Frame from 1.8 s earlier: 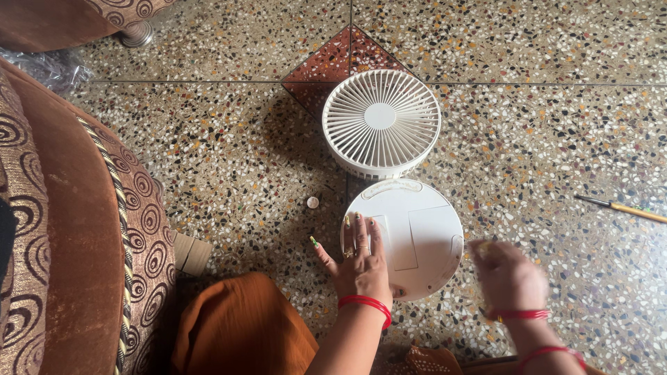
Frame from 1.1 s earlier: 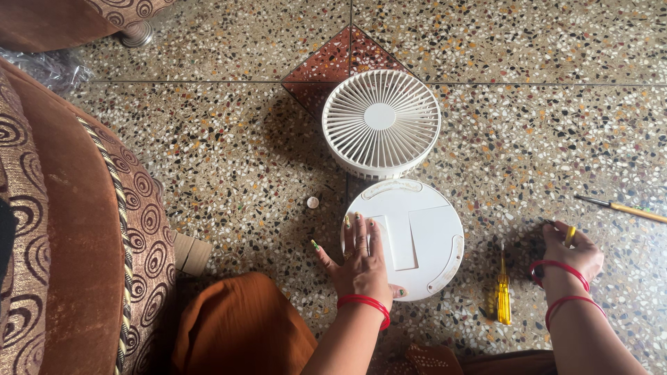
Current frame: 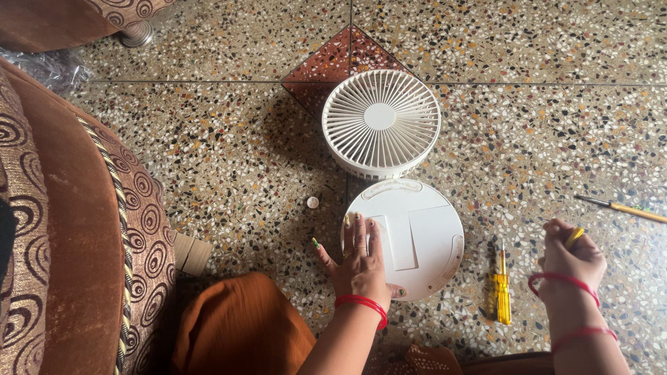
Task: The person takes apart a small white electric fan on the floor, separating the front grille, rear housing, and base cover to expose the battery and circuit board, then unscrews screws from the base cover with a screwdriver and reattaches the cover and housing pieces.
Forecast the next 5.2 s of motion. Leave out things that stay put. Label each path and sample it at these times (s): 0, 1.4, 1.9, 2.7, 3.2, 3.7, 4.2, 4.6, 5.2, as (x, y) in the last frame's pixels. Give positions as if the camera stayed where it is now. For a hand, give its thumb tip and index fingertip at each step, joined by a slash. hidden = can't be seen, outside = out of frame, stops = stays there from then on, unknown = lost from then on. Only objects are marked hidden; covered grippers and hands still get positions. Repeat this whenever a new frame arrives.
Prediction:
small white folding fan: (394, 190) (394, 190) (394, 190) (394, 190) (394, 189) (389, 185) (396, 169) stops
small thin yellow screwdriver: (573, 237) hidden (521, 271) (474, 274) (468, 274) (457, 267) (475, 258) stops
left hand: (403, 294)/(369, 218) (416, 251)/(422, 252) (438, 255)/(443, 255) (449, 253)/(453, 245) (446, 255)/(450, 250) (411, 236)/(412, 232) (421, 237)/(423, 234) (443, 240)/(450, 235) (456, 236)/(462, 232)
right hand: (549, 226)/(548, 225) (454, 271)/(467, 249) (499, 266)/(505, 258) (457, 275)/(457, 269) (456, 277)/(453, 272) (434, 269)/(436, 258) (461, 255)/(447, 252) (462, 255)/(452, 247) (461, 254)/(454, 248)

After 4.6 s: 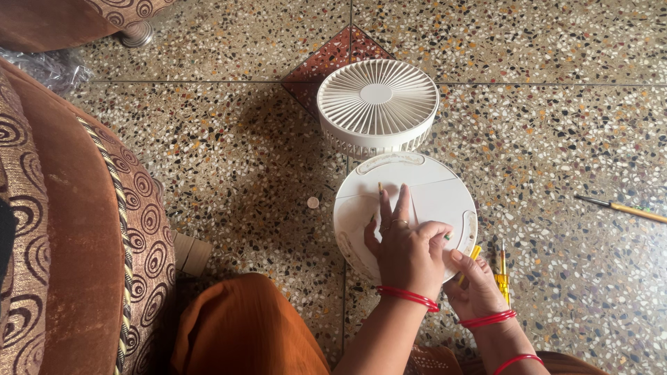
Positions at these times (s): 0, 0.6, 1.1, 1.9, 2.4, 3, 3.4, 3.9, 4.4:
small thin yellow screwdriver: (473, 256) (474, 255) (473, 255) (474, 255) (474, 255) (474, 256) (471, 261) (513, 260) (465, 253)
left hand: (441, 239)/(449, 235) (454, 236)/(461, 231) (449, 234)/(451, 234) (457, 237)/(460, 230) (459, 239)/(465, 236) (372, 232)/(349, 206) (359, 231)/(356, 226) (365, 227)/(353, 219) (368, 228)/(356, 224)
right hand: (460, 255)/(451, 247) (460, 253)/(452, 248) (456, 254)/(454, 249) (458, 254)/(456, 249) (458, 255)/(456, 250) (454, 257)/(457, 253) (453, 257)/(454, 258) (476, 255)/(503, 250) (451, 247)/(459, 240)

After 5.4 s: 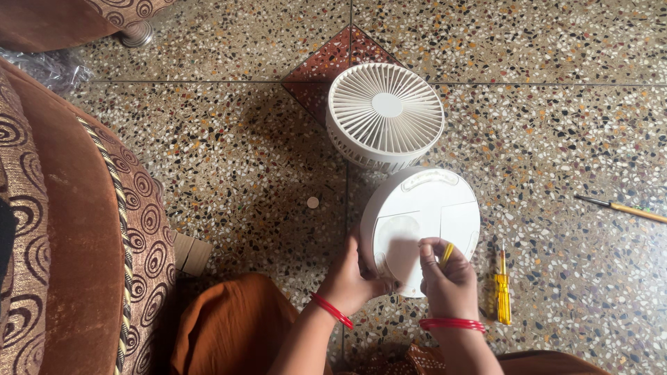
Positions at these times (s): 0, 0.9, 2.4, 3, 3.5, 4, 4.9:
small thin yellow screwdriver: (446, 254) (415, 273) (394, 251) (372, 255) (374, 260) hidden hidden
left hand: (402, 282)/(374, 224) (377, 234)/(375, 218) (389, 255)/(389, 244) (360, 260)/(366, 249) (360, 276)/(367, 260) (367, 276)/(370, 262) (391, 271)/(381, 270)
right hand: (423, 249)/(419, 246) (393, 265)/(391, 262) (400, 256)/(412, 231) (459, 259)/(468, 241) (455, 259)/(467, 240) (454, 261)/(467, 241) (461, 255)/(468, 239)

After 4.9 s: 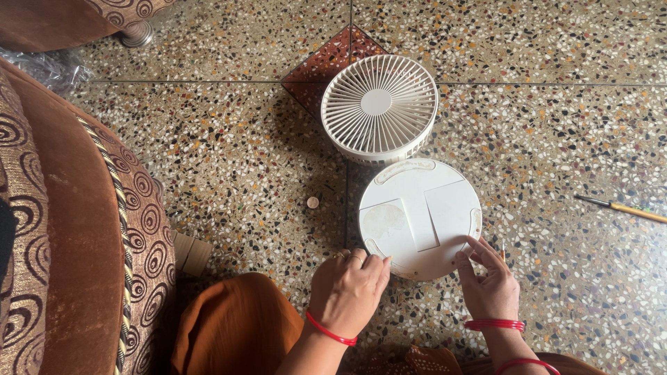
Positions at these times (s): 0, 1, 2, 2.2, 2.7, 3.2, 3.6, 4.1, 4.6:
left hand: (390, 270)/(380, 270) (395, 267)/(385, 264) (365, 266)/(359, 263) (376, 255)/(366, 253) (354, 259)/(355, 259) (362, 244)/(350, 252) (359, 266)/(360, 262) (362, 254)/(363, 245) (349, 266)/(344, 264)
right hand: (459, 254)/(467, 239) (468, 250)/(467, 239) (465, 249)/(467, 240) (462, 251)/(466, 239) (487, 253)/(465, 254) (487, 247)/(460, 252) (486, 247)/(460, 252) (488, 247)/(461, 251) (482, 245)/(463, 248)

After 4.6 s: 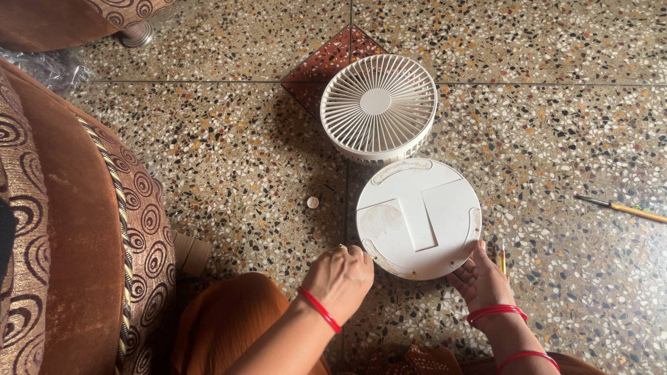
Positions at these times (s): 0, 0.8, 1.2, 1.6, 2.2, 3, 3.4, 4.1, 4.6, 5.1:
small thin yellow screwdriver: hidden (369, 258) (360, 232) (356, 238) (367, 244) (388, 269) hidden hidden (354, 270) (332, 270)
larger translucent yellow screwdriver: (502, 264) (502, 264) (502, 264) (502, 264) (502, 264) (502, 264) (502, 264) (502, 264) (500, 278) (453, 267)
left hand: (348, 265)/(343, 263) (339, 261)/(338, 256) (335, 241)/(337, 236) (333, 256)/(344, 238) (351, 257)/(358, 244) (377, 273)/(374, 270) (404, 273)/(400, 272) (400, 268)/(397, 270) (338, 273)/(338, 274) (425, 291)/(423, 270)
right hand: (482, 244)/(462, 247) (488, 247)/(465, 249) (497, 240)/(499, 248) (527, 252)/(543, 250) (460, 260)/(461, 255) (440, 265)/(439, 262) (489, 259)/(486, 260) (502, 255)/(503, 257) (480, 298)/(509, 284) (471, 272)/(467, 273)

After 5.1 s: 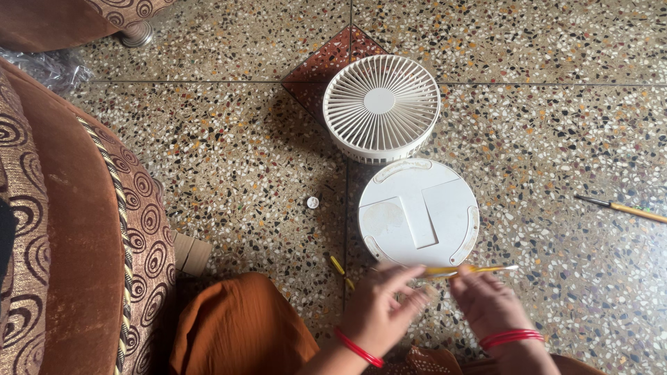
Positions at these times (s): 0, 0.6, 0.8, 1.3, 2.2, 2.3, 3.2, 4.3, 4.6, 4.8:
larger translucent yellow screwdriver: (459, 271) (384, 272) (380, 274) (388, 279) (404, 281) (407, 280) (389, 278) stops
left hand: (426, 293)/(424, 271) (358, 286)/(367, 262) (354, 292)/(365, 268) (368, 290)/(375, 270) (388, 300)/(391, 284) (391, 297)/(392, 283) (367, 286)/(365, 278) (370, 284)/(366, 270) (376, 289)/(371, 277) (369, 284)/(364, 276)
right hand: (472, 273)/(467, 274) (522, 277)/(492, 271) (521, 280)/(493, 273) (520, 284)/(495, 276) (519, 277)/(491, 272) (512, 273)/(483, 267) (485, 255)/(464, 259) (490, 242)/(475, 240) (484, 257)/(459, 255) (462, 269)/(455, 254)

